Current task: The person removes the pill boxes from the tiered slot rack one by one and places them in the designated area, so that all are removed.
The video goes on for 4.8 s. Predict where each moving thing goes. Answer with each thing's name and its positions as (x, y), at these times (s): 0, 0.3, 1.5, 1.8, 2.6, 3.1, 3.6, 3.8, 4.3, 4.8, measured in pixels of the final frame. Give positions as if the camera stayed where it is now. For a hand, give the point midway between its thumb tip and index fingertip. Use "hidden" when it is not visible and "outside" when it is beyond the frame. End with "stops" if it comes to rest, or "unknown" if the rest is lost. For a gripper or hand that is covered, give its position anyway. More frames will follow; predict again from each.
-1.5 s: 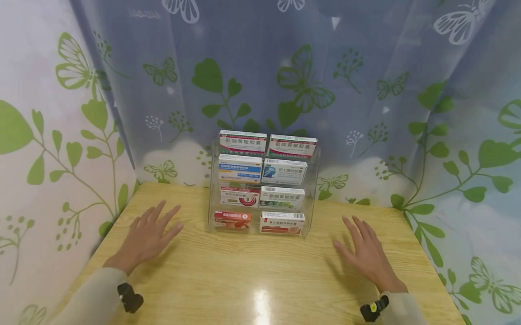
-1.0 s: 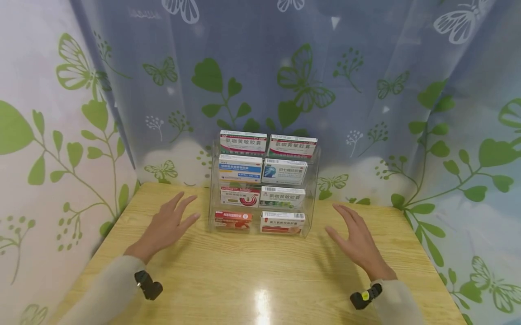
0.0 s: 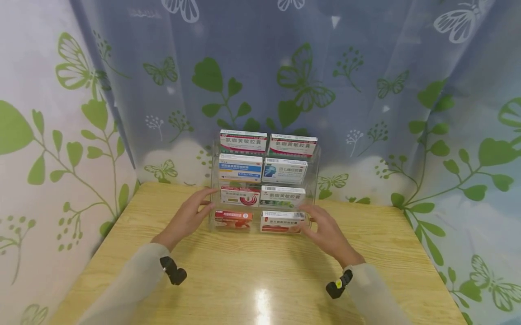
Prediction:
white pill box with red lower band: (282, 221) (282, 222) (278, 217) (265, 241) (255, 257) stops
right hand: (295, 213) (291, 216) (290, 209) (278, 226) (269, 240) (270, 230) (258, 214) (254, 212) (245, 215) (253, 206)

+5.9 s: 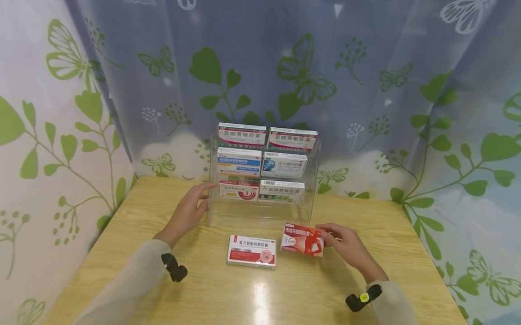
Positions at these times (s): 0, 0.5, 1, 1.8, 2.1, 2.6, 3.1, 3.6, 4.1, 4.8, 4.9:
red pill box: (303, 240) (301, 257) (296, 256) stops
white and green pill box: (282, 191) (282, 191) (282, 191) (282, 191) (282, 191) (280, 191) (280, 192) (294, 178) (334, 207) (345, 259) (344, 260)
right hand: (315, 226) (311, 241) (306, 241) (311, 219) (303, 198) (293, 185) (293, 188) (313, 174) (349, 197) (351, 242) (350, 243)

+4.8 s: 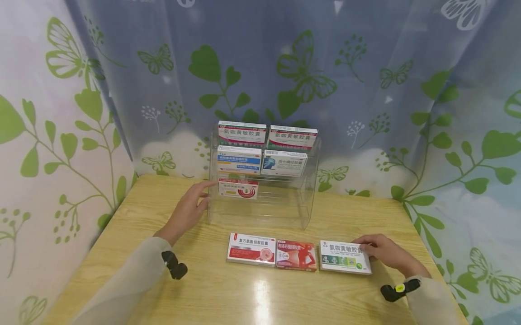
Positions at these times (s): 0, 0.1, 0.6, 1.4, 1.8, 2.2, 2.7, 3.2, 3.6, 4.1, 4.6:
white and green pill box: (344, 257) (343, 258) (339, 259) (331, 261) stops
small white pill box with red swirl: (238, 189) (238, 189) (238, 189) (238, 189) (238, 189) (238, 189) (238, 189) (237, 189) (254, 180) (328, 191) (365, 230)
right hand: (351, 240) (350, 241) (346, 243) (344, 234) (327, 205) (296, 191) (263, 184) (254, 186) (273, 173) (342, 181) (377, 215)

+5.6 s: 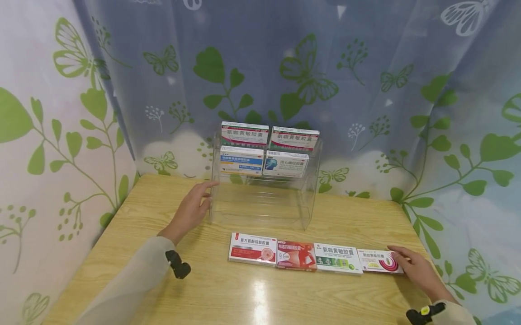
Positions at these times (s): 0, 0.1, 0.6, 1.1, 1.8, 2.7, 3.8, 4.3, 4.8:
white pill box with blue head picture: (286, 164) (286, 164) (286, 164) (286, 164) (285, 165) (296, 153) (261, 259) (247, 279) (246, 280)
right hand: (383, 244) (382, 244) (384, 229) (352, 185) (301, 159) (309, 149) (279, 244) (266, 262) (265, 262)

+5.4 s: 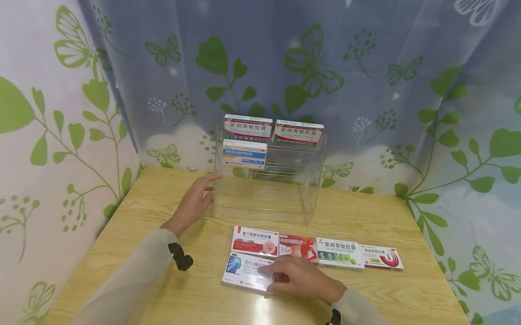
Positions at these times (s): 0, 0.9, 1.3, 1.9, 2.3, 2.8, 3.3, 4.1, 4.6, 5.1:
white, blue and orange pill box: (244, 153) (244, 153) (244, 153) (244, 153) (244, 153) (244, 154) (243, 154) (285, 183) (307, 245) (306, 278)
right hand: (262, 274) (266, 271) (266, 269) (278, 196) (271, 164) (263, 151) (262, 149) (305, 174) (325, 227) (321, 259)

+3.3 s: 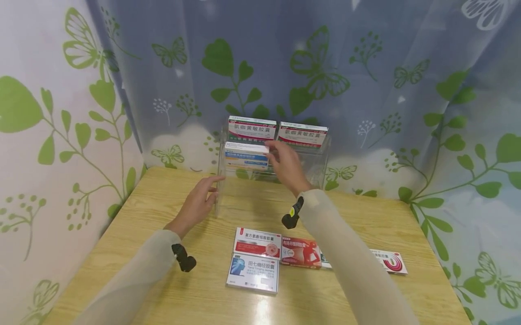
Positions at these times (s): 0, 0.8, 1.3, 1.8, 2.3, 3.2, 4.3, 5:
white, blue and orange pill box: (247, 155) (288, 185) (310, 247) (309, 281) (304, 283) stops
right hand: (265, 151) (309, 176) (328, 229) (323, 262) (323, 270) (323, 270) (326, 139) (320, 131)

